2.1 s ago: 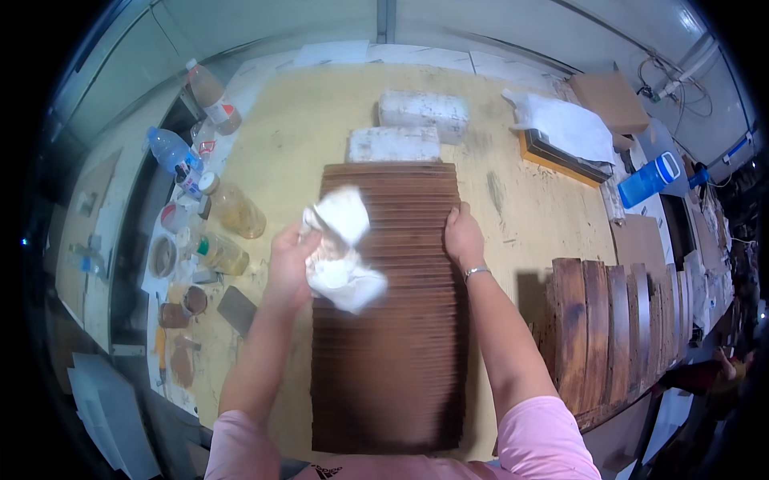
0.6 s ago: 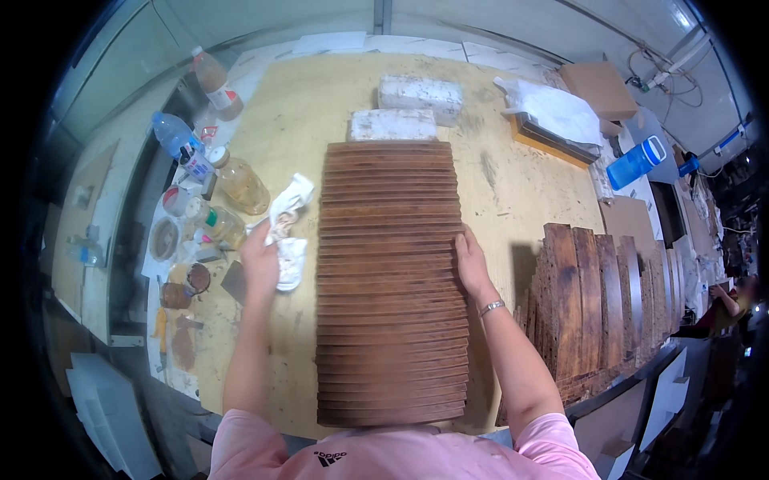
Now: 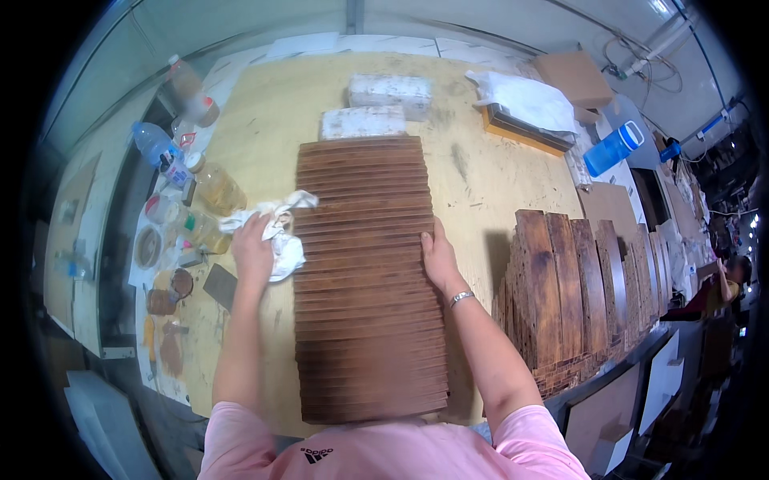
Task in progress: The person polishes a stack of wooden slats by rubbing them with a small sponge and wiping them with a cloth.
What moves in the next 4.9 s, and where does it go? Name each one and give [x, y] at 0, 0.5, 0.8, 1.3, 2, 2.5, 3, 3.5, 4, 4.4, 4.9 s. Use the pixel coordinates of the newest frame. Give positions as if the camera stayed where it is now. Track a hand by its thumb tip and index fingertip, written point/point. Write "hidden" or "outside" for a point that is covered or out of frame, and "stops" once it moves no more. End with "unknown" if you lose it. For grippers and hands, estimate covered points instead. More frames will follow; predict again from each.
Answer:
white cloth: [276, 234] [260, 258] stops
small yellow sponge: hidden [228, 336] [228, 336] [225, 330] [417, 211] [404, 208] [406, 199] [308, 215] [400, 213] [375, 218] [306, 229]
left hand: [266, 240]/[268, 218] [179, 323]/[177, 320] [221, 341]/[210, 334] [233, 337]/[217, 322] [394, 218]/[404, 201] [379, 215]/[388, 203] [381, 209]/[389, 192] [285, 228]/[290, 208] [372, 217]/[381, 207] [345, 223]/[356, 212] [283, 239]/[290, 223]
right hand: [424, 233]/[432, 216] [435, 279]/[445, 259] [436, 269]/[447, 251] [424, 274]/[436, 260] stops

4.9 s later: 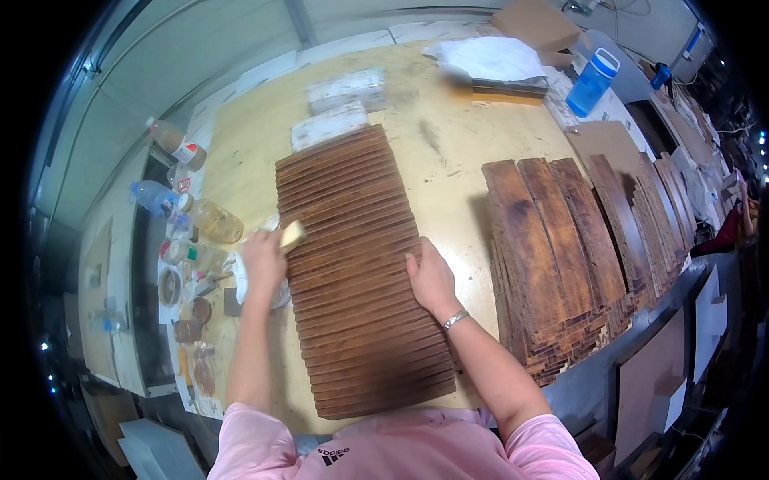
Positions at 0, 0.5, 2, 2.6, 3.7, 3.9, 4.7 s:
white cloth: [244, 276] [244, 276] [244, 276] [244, 276] [266, 274] [321, 256] [245, 265]
small yellow sponge: [291, 235] hidden [276, 261] [281, 241] [215, 327] stops
left hand: [278, 250]/[281, 234] [233, 328]/[218, 312] [285, 272]/[276, 253] [281, 251]/[282, 235] [259, 275]/[265, 263] [320, 269]/[333, 251] [208, 321]/[205, 306]

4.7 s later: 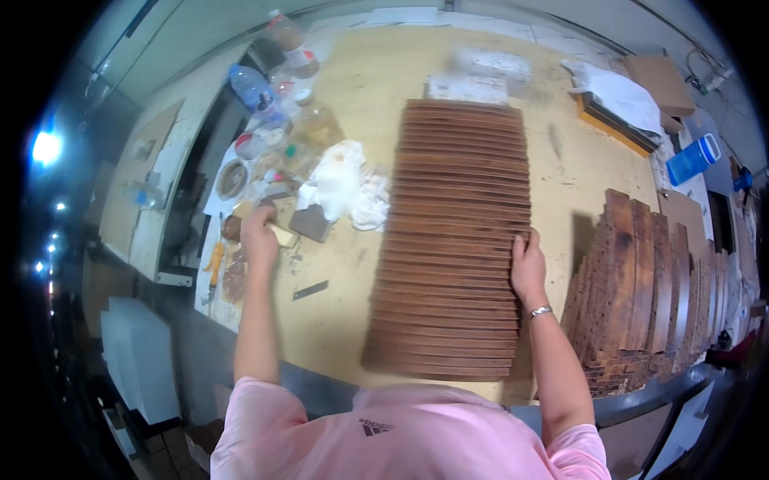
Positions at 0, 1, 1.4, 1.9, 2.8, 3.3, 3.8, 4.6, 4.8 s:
white cloth: [346, 186] [346, 186] [346, 186] [346, 186] [484, 236] [491, 248] [484, 243] [350, 240] [458, 247]
small yellow sponge: [282, 235] [426, 230] [423, 229] [372, 240] [296, 257] stops
left hand: [267, 227]/[271, 211] [406, 238]/[421, 220] [403, 236]/[417, 221] [325, 213]/[319, 184] [467, 244]/[476, 230] [476, 253]/[490, 250] [485, 258]/[506, 246] [354, 228]/[358, 225] [466, 260]/[482, 257]

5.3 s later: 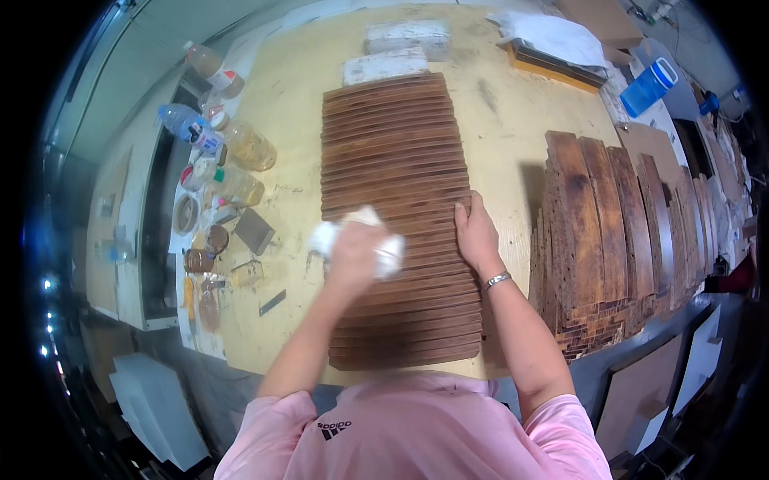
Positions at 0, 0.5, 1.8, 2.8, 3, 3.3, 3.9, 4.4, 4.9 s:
white cloth: [361, 242] [324, 262] [423, 297] stops
small yellow sponge: [246, 272] [246, 272] [282, 248] [381, 226] [339, 226] [346, 220] [366, 238] [313, 238] [262, 258]
left hand: [369, 251]/[384, 239] [321, 276]/[330, 256] [280, 264]/[275, 244] [365, 236]/[371, 217] [331, 236]/[335, 218] [338, 231]/[343, 214] [355, 248]/[360, 231] [305, 250]/[307, 233] [258, 271]/[253, 249]
right hand: [458, 207]/[473, 197] [463, 204]/[476, 194] [421, 316]/[424, 296] [416, 318]/[420, 298] stops

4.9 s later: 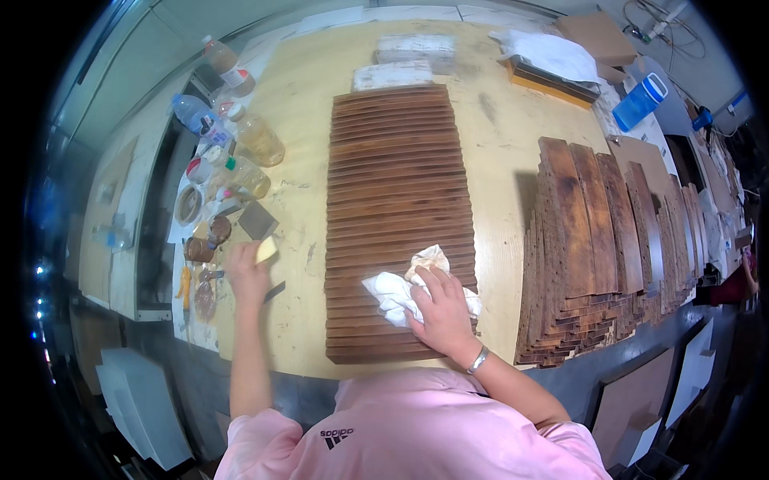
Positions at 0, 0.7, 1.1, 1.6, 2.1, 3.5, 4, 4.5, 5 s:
white cloth: [417, 289] [446, 218] [441, 221] [366, 228] [294, 275] [379, 292] [391, 301] [296, 308] [299, 298]
small yellow sponge: [266, 250] [251, 258] [251, 258] [251, 258] [251, 258] [251, 258] [251, 258] [251, 258] [260, 251]
left hand: [261, 263]/[257, 241] [436, 230]/[446, 207] [431, 236]/[446, 225] [340, 234]/[353, 211] [252, 263]/[261, 237] [343, 310]/[363, 297] [357, 313]/[382, 301] [289, 289]/[297, 276] [254, 264]/[250, 247]
right hand: [411, 311]/[416, 291] [458, 226]/[464, 213] [457, 226]/[464, 217] [462, 225]/[470, 217] [458, 224]/[467, 218] [435, 347]/[476, 287] [439, 341]/[478, 289] [442, 338]/[479, 286] [449, 341]/[485, 290]

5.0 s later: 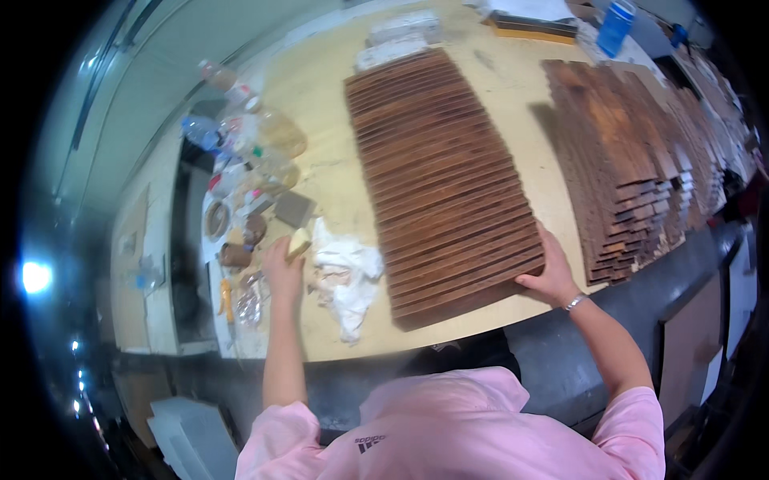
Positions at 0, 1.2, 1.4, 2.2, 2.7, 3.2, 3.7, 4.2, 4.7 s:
white cloth: [345, 276] [345, 276] [345, 276] [345, 276] [345, 276] [345, 276] [350, 276] [420, 264] [482, 249]
small yellow sponge: [298, 242] [482, 177] [487, 185] [525, 191] [532, 192] [338, 231] [316, 262] stops
left hand: [294, 258]/[287, 241] [456, 193]/[460, 169] [457, 202]/[463, 178] [485, 208]/[495, 184] [489, 207]/[497, 182] [317, 251]/[309, 229] [334, 285]/[340, 258] [397, 300]/[414, 290] [444, 264]/[465, 246]

